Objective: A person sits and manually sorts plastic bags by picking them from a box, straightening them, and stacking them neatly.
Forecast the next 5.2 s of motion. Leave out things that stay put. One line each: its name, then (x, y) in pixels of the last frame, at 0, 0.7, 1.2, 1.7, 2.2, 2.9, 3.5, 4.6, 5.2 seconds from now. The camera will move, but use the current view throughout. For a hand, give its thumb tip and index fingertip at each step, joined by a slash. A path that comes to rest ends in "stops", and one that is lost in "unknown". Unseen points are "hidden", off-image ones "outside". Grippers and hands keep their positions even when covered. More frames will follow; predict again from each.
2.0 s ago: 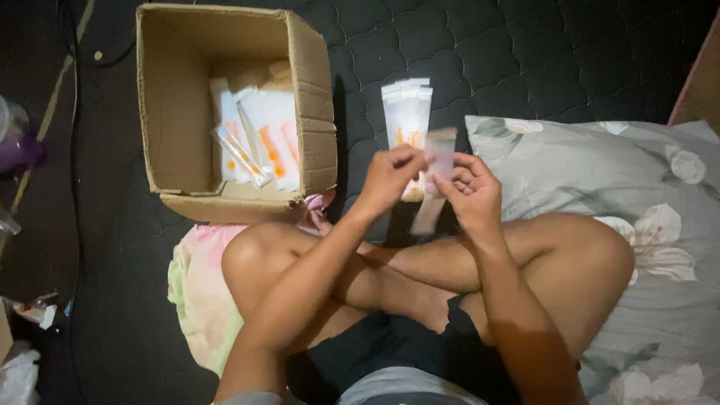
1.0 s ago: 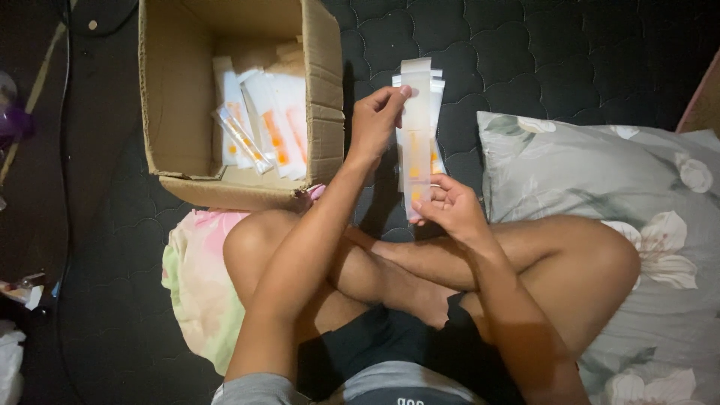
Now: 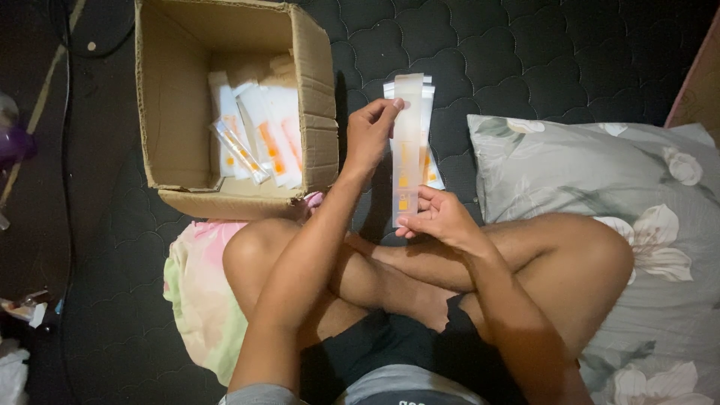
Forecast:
translucent plastic bag with orange print: (406, 151) (406, 152) (405, 156) (416, 127) (448, 154) (439, 148) (434, 137) stops
left hand: (400, 100)/(406, 108) (399, 103)/(405, 109) (400, 107)/(404, 114) (375, 105)/(378, 107) (430, 168)/(427, 166) (393, 147)/(394, 140) (382, 135)/(385, 129) (374, 134)/(374, 135) (372, 135)/(373, 134)
right hand: (400, 224)/(395, 197) (401, 225)/(395, 197) (400, 225)/(393, 198) (459, 171)/(460, 175) (439, 168)/(453, 180) (484, 151)/(490, 153) (497, 149)/(503, 148) stops

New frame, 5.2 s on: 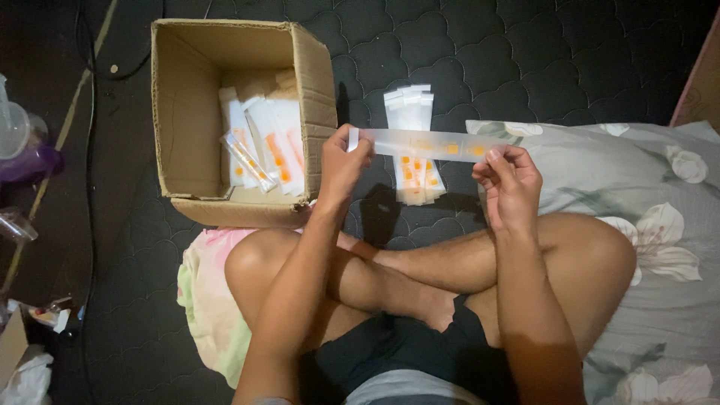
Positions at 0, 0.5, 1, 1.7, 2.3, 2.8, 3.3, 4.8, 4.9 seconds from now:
translucent plastic bag with orange print: (428, 145) (450, 146) (445, 189) (411, 175) (412, 177) (411, 177) (411, 177) (417, 170) (410, 171)
left hand: (370, 143)/(371, 142) (390, 170)/(388, 170) (418, 189)/(428, 177) (396, 128)/(394, 127) (398, 128)/(398, 126) (398, 130)/(398, 127) (398, 129)/(399, 127) (413, 150)/(415, 143) (403, 137)/(402, 133)
right hand: (493, 153)/(497, 152) (499, 150)/(506, 149) (449, 170)/(451, 161) (418, 201)/(422, 185) (420, 219)/(417, 207) (419, 225)/(415, 213) (418, 224)/(415, 215) (427, 184)/(417, 179) (423, 186)/(414, 185)

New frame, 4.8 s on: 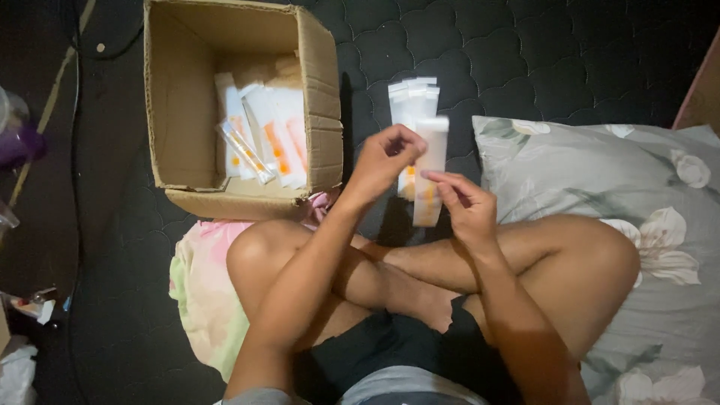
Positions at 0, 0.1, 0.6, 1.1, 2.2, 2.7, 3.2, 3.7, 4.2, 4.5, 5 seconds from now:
translucent plastic bag with orange print: (430, 169) (423, 170) (402, 150) (398, 151) (406, 145) (417, 150) (415, 147) (414, 153) stops
translucent plastic bag with orange print: hidden hidden hidden hidden hidden hidden hidden hidden (286, 119) (284, 135) (323, 138)
left hand: (424, 147)/(426, 140) (414, 134)/(413, 129) (397, 106)/(393, 105) (391, 107)/(389, 106) (395, 110)/(394, 108) (404, 127)/(376, 94) (385, 96)/(361, 62) (268, 127)/(266, 118) (306, 138)/(293, 126) (254, 125)/(243, 86) (275, 135)/(271, 133)
right hand: (437, 183)/(427, 177) (433, 185)/(423, 183) (414, 206)/(405, 208) (410, 214)/(404, 220) (414, 198)/(417, 203) (418, 203)/(421, 197) (416, 200)/(417, 197) (303, 160)/(306, 154) (301, 151)/(307, 150) (299, 139)/(300, 137) (341, 155)/(345, 155)

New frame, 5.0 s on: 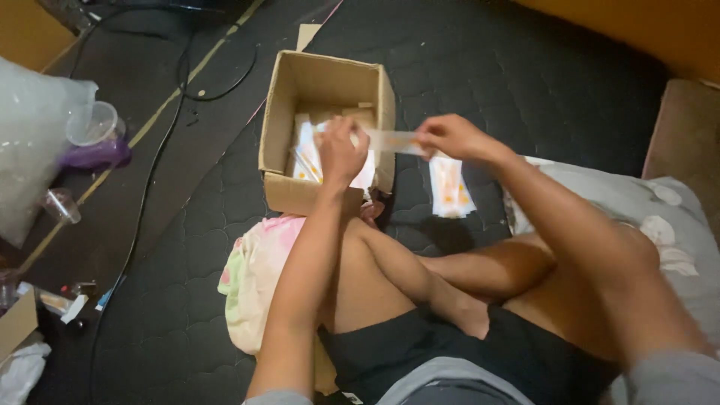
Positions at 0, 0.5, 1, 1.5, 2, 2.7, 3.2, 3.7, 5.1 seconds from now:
translucent plastic bag with orange print: (394, 142) (459, 157) (478, 145) (475, 133) (481, 145) (480, 141) (477, 142) (486, 150) (448, 171)
left hand: (361, 134)/(357, 134) (464, 157)/(462, 157) (440, 128)/(439, 127) (440, 108)/(437, 114) (446, 121)/(445, 126) (440, 118)/(441, 119) (437, 119)/(437, 120) (439, 155)/(439, 151) (445, 116)/(444, 120)
right hand: (418, 142)/(417, 146) (464, 164)/(460, 157) (516, 143)/(516, 138) (527, 132)/(527, 130) (538, 145)/(538, 143) (540, 137)/(541, 136) (534, 142)/(536, 140) (538, 137)/(544, 136) (460, 201)/(457, 172)

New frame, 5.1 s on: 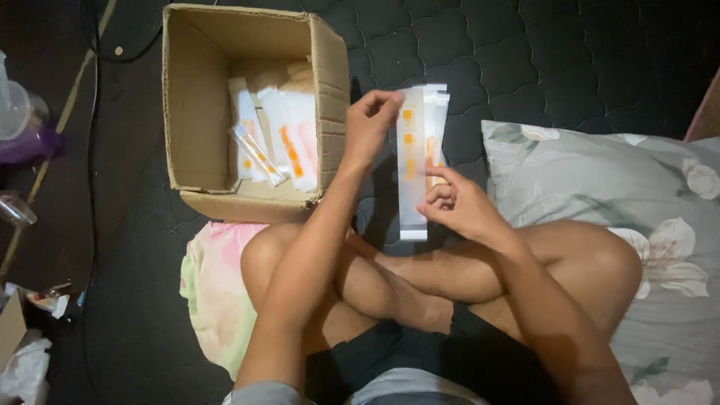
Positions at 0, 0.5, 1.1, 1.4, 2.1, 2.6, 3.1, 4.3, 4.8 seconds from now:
translucent plastic bag with orange print: (412, 164) (410, 172) (408, 169) (405, 168) (487, 129) (496, 172) (466, 132) (462, 131) (469, 131)
left hand: (403, 96)/(403, 97) (398, 106)/(400, 107) (397, 103)/(401, 103) (394, 101)/(399, 100) (405, 131)/(402, 128) (429, 154)/(430, 151) (377, 127)/(378, 121) (376, 127)/(375, 121) (380, 132)/(385, 131)
right hand: (421, 211)/(422, 168) (421, 221)/(418, 177) (416, 217)/(413, 177) (413, 216)/(410, 180) (503, 142)/(499, 147) (447, 167)/(450, 168) (517, 130)/(524, 131) (521, 127)/(522, 125) (519, 130)/(530, 128)

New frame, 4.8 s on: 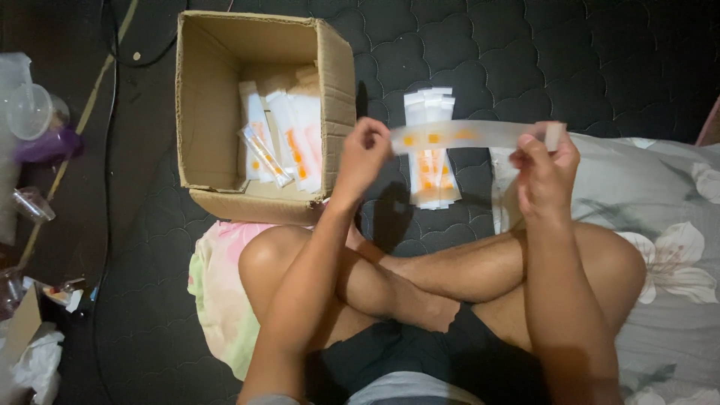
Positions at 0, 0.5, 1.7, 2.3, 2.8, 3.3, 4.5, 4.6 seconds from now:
translucent plastic bag with orange print: (472, 135) (469, 151) (423, 153) (420, 153) (415, 152) (412, 152) (435, 176) (431, 180)
left hand: (385, 136)/(390, 134) (445, 178)/(449, 160) (412, 118)/(410, 119) (408, 117)/(407, 117) (405, 113)/(404, 115) (401, 114)/(400, 116) (433, 141)/(435, 140) (429, 137)/(432, 136)
right hand: (523, 134)/(534, 133) (464, 154)/(480, 137) (421, 220)/(426, 194) (412, 221)/(419, 211) (409, 220)/(417, 213) (412, 214)/(419, 222) (444, 179)/(438, 167) (440, 181)/(435, 170)

